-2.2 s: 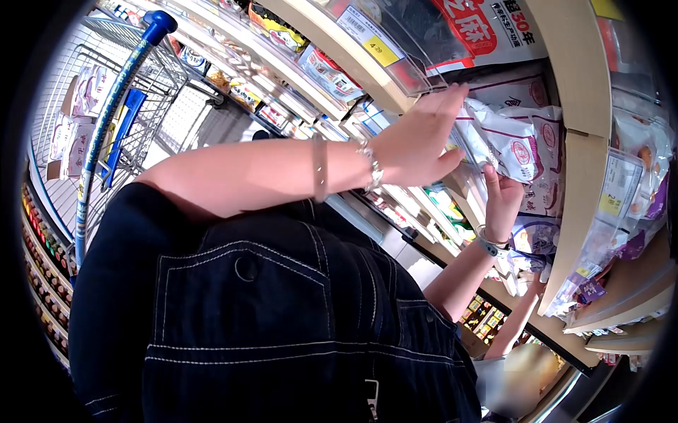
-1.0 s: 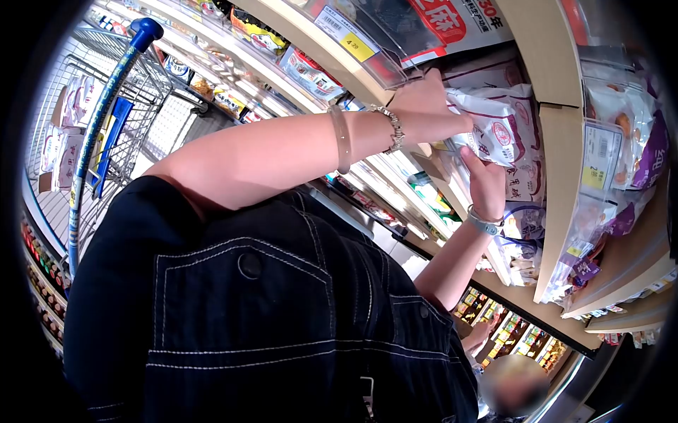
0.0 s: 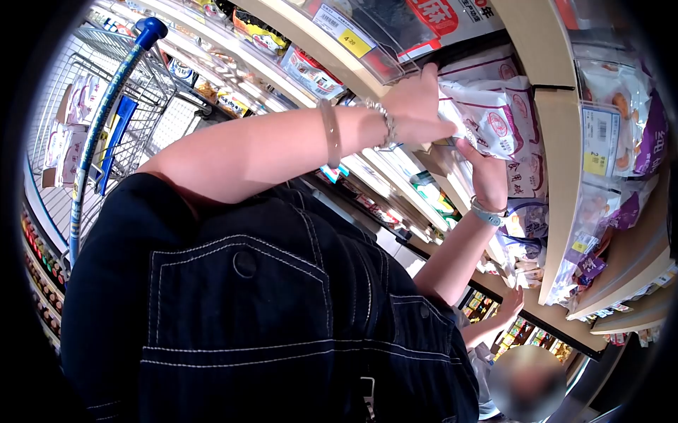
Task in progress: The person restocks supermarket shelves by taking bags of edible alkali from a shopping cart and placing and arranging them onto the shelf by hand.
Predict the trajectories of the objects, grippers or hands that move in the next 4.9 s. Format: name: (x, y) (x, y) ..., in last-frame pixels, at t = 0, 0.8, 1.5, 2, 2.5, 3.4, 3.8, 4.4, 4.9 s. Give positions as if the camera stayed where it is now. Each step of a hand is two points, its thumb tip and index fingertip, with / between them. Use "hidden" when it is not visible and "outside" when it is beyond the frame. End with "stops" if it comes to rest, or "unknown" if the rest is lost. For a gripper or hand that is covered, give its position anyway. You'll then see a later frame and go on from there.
white edible alkali bag: (482, 121) (481, 124) (484, 122) (484, 124) (462, 96) (470, 114) (470, 118) (477, 121) (476, 120)
left hand: (452, 127)/(427, 79) (442, 127)/(444, 84) (467, 129)/(461, 71) (511, 92)/(499, 70) (352, 165)/(384, 123) (78, 125)/(86, 101) (245, 148)/(284, 121) (482, 62)/(486, 76) (482, 59)/(487, 76)
right hand: (460, 142)/(468, 116) (465, 148)/(467, 129) (481, 162)/(485, 149) (524, 140)/(533, 132) (502, 103)/(536, 119) (488, 150)/(490, 138) (484, 148)/(482, 140) (497, 149)/(496, 147) (504, 137)/(503, 138)

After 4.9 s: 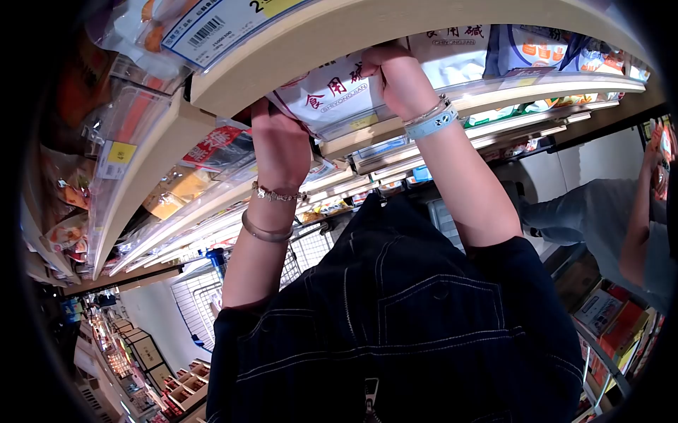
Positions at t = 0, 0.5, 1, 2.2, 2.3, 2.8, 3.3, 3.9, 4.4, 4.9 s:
white edible alkali bag: (331, 95) (334, 91) (335, 91) (348, 69) (349, 67) (356, 62) (348, 59) (333, 73) (319, 91) (327, 84)
white edible alkali bag: (450, 51) (450, 51) (450, 51) (450, 51) (450, 51) (450, 51) (450, 51) (450, 51) (436, 48) (427, 51)
left hand: (257, 94)/(288, 71) (255, 94)/(286, 72) (260, 90)/(293, 68) (280, 106)/(304, 104) (275, 108)/(302, 105) (280, 94)/(317, 88) (274, 81)/(315, 76) (307, 116)/(253, 107) (359, 126)/(342, 125) (365, 131)/(348, 117)
right hand: (364, 56)/(364, 59) (378, 50)/(370, 48) (379, 29)/(358, 24) (383, 59)/(378, 55) (392, 54)/(382, 49) (379, 58)/(382, 43) (366, 49)/(369, 25) (362, 52)/(364, 28) (468, 44)/(478, 39) (447, 54)/(459, 53)

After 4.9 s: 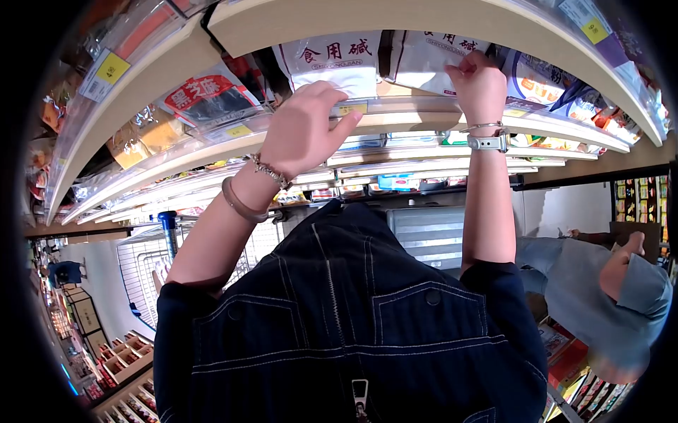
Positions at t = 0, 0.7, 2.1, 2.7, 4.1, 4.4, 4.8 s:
white edible alkali bag: (434, 60) (445, 54) (437, 42) (437, 42) (429, 49) (434, 48) hidden
left hand: (357, 115)/(342, 99) (336, 100)/(324, 83) (335, 89)/(304, 78) (318, 92)/(298, 84) (290, 216)/(290, 195) (275, 223)/(277, 205) (223, 289)/(219, 270)
right hand: (451, 69)/(462, 70) (405, 52)/(402, 42) (384, 79)/(378, 56) (344, 92)/(355, 69) (445, 53)/(458, 34) (455, 54)/(472, 38) (442, 59)/(439, 48)

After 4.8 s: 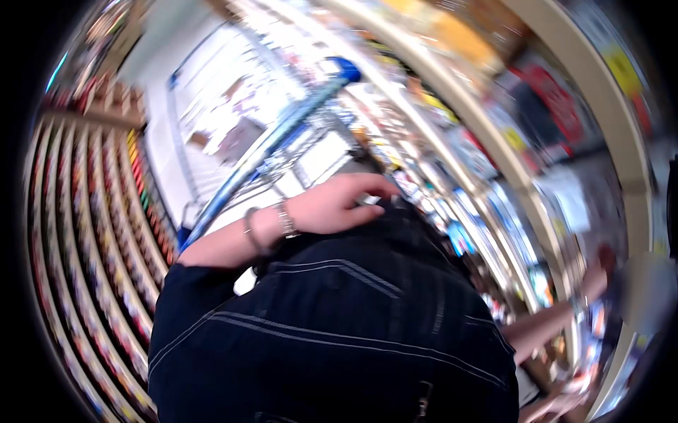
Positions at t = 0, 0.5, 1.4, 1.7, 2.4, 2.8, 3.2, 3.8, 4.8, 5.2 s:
white edible alkali bag: hidden (207, 134) (187, 121) (159, 101) (281, 96) (389, 143) (469, 148) (425, 149) (565, 245) (574, 241)
left hand: (379, 212)/(396, 194) (208, 130)/(212, 119) (178, 113)/(178, 110) (127, 95)/(141, 77) (247, 73)/(262, 74) (348, 163)/(378, 152) (379, 138)/(424, 161) (410, 149)/(436, 137) (546, 241)/(567, 188) (553, 240)/(563, 206)
right hand: (597, 253)/(601, 245) (625, 224)/(628, 222) (222, 125)/(257, 62) (194, 126)/(239, 48) (308, 108)/(328, 98) (401, 155)/(454, 113) (495, 174)/(517, 165) (600, 234)/(603, 224) (590, 208)/(601, 199) (591, 212)/(601, 203)

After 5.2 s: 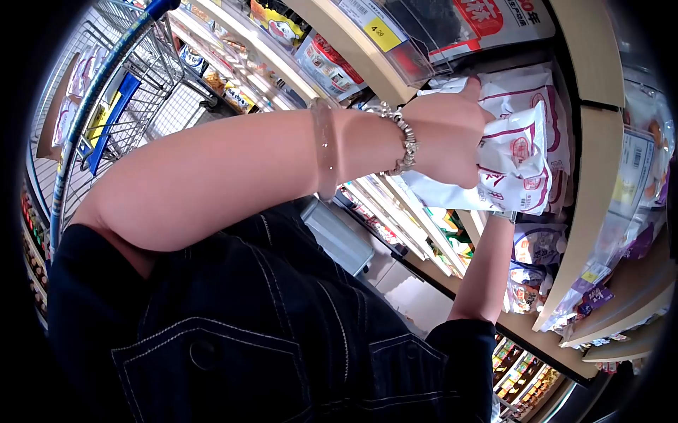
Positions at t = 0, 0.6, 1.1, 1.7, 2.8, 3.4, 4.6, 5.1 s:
white edible alkali bag: (493, 174) (488, 154) (484, 150) (491, 149) (409, 255) (354, 237) (317, 164) (317, 180)
left hand: (459, 174)/(468, 126) (467, 160)/(474, 109) (481, 151)/(475, 119) (510, 138)/(493, 120) (377, 241)/(400, 222) (321, 224)/(341, 206) (311, 171)/(325, 124) (320, 183)/(326, 154)
right hand: (501, 135)/(513, 125) (502, 138)/(511, 130) (499, 139)/(507, 132) (498, 134)/(504, 127) (497, 185)/(499, 180) (452, 152)/(466, 133) (403, 183)/(411, 151) (351, 198)/(341, 155)

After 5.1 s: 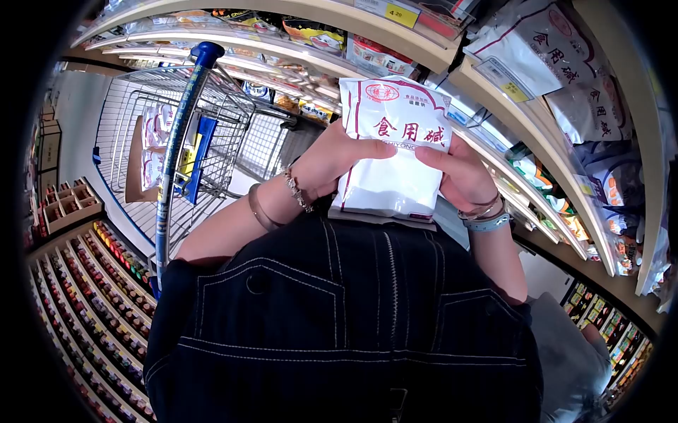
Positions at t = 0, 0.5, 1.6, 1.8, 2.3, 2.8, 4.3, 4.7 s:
white edible alkali bag: (392, 148) (406, 156) (274, 117) (260, 145) (214, 165) (175, 174) (203, 201) (213, 201)
white edible alkali bag: hidden hidden (420, 143) (389, 133) (240, 129) (237, 159) (385, 149) (367, 143)
left hand: (393, 149)/(395, 126) (407, 158)/(409, 130) (224, 88)/(263, 82) (249, 94)/(277, 96) (230, 115)/(274, 110) (245, 132)/(287, 136) (322, 161)/(324, 136) (344, 180)/(353, 146)
right hand: (422, 154)/(407, 123) (426, 167)/(410, 141) (431, 164)/(421, 138) (397, 160)/(400, 116) (250, 207)/(228, 145) (296, 82)/(301, 79) (428, 205)/(388, 146) (419, 147)/(392, 124)

